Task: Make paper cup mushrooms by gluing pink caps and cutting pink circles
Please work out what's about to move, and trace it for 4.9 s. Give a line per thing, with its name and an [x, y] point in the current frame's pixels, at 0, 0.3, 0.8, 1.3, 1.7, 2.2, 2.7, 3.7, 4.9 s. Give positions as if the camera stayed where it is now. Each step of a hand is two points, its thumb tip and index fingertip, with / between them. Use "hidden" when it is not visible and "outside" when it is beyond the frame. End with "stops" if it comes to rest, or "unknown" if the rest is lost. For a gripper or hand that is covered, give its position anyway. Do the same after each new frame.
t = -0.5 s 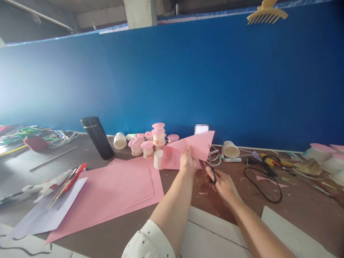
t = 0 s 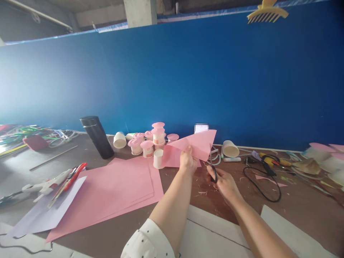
right hand: [208, 167]/[207, 176] [210, 167]/[208, 175] [210, 166]/[209, 175] [210, 167]/[210, 177] [210, 168]/[211, 178] [210, 168]/[211, 178] [210, 169]/[212, 178] stops

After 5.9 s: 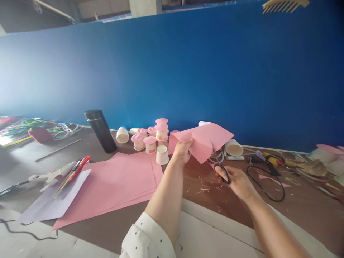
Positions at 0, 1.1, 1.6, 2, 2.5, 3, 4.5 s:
pink paper sheet: [203, 140] [204, 143] [203, 143] [204, 144] [204, 144] [204, 144] [208, 148]
black-handled scissors: [220, 165] [223, 166] [222, 166] [222, 165] [223, 165] [224, 165] [227, 168]
left hand: [195, 137]/[193, 135] [196, 139]/[195, 137] [199, 140]/[196, 137] [199, 140]/[196, 137] [199, 140]/[196, 137] [199, 140]/[196, 137] [201, 143]/[200, 139]
right hand: [216, 167]/[217, 178] [220, 171]/[223, 182] [218, 170]/[221, 180] [219, 170]/[222, 181] [221, 170]/[223, 182] [221, 170]/[225, 182] [226, 174]/[231, 185]

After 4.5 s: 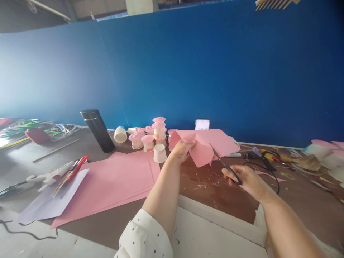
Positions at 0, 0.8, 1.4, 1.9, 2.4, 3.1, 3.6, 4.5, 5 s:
pink paper sheet: [204, 145] [206, 145] [213, 136] [214, 139] [212, 140] [212, 140] [213, 141] [214, 142] [215, 140]
left hand: [198, 140]/[196, 137] [198, 141]/[197, 138] [201, 135]/[207, 134] [208, 143]/[203, 139] [207, 145]/[203, 140] [207, 145]/[203, 139] [206, 145]/[202, 139] [204, 144]/[200, 138] [204, 142]/[205, 147]
right hand: [221, 170]/[227, 181] [224, 171]/[230, 183] [219, 161]/[220, 172] [215, 164]/[218, 175] [216, 165]/[217, 175] [217, 164]/[221, 177] [217, 165]/[221, 177] [216, 164]/[220, 176] [213, 162]/[216, 175]

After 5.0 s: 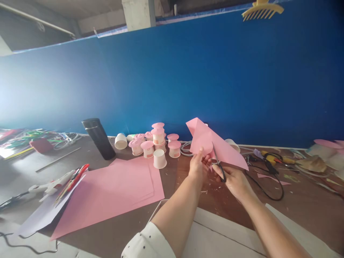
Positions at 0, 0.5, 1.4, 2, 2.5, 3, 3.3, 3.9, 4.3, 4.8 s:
pink paper sheet: [214, 144] [208, 148] [204, 153] stops
black-handled scissors: [218, 163] [210, 168] [206, 174] [206, 175] [207, 175] [208, 175] stops
left hand: [203, 146]/[204, 151] [198, 151]/[198, 156] [196, 161]/[192, 163] [196, 162]/[193, 164] [196, 162]/[193, 164] [197, 163]/[193, 164] [197, 163]/[193, 164] [200, 163]/[196, 164] stops
right hand: [213, 167]/[217, 180] [205, 172]/[212, 185] [202, 178]/[209, 191] [202, 179]/[207, 191] [203, 179]/[209, 190] [204, 178]/[211, 190] [203, 178]/[210, 189] [205, 178]/[208, 188] [205, 177]/[208, 187] [204, 174]/[208, 186]

